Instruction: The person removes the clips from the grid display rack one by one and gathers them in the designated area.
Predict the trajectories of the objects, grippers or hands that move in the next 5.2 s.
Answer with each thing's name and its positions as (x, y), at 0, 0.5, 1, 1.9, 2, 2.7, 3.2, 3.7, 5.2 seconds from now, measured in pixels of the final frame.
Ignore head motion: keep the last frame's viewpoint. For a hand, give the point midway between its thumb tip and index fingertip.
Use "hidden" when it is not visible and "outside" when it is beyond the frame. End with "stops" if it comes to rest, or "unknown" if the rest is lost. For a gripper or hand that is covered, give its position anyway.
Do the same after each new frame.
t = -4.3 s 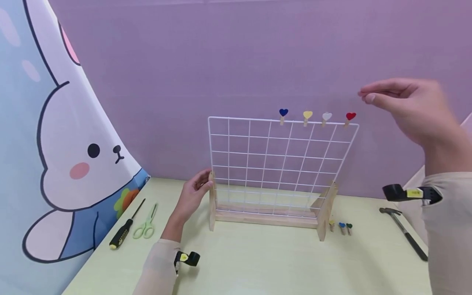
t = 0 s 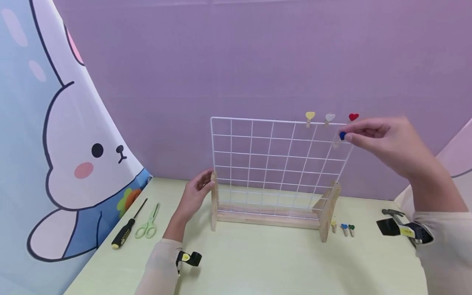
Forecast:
dark blue heart clip: (340, 138) (351, 178) (352, 207) (341, 242) stops
right hand: (343, 136) (353, 176) (353, 206) (340, 240) (338, 240) (336, 239) (336, 238) (336, 238) (388, 138)

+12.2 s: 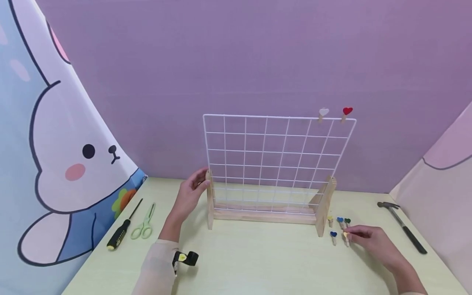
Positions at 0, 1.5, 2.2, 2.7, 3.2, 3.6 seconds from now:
right hand: (344, 235) (343, 233) (363, 213) (385, 155) (372, 122) (359, 109)

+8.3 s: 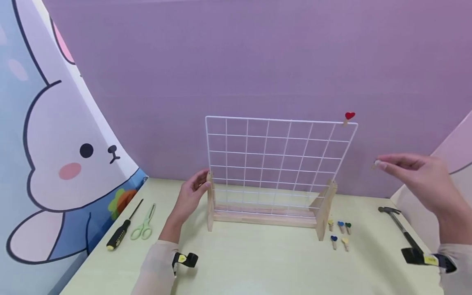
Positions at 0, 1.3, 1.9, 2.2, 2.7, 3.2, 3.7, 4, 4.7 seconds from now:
white heart clip: (378, 165) (357, 243) stops
right hand: (379, 165) (356, 241) (354, 241) (353, 241) (352, 241) (357, 238) (382, 195) (382, 156) (367, 118)

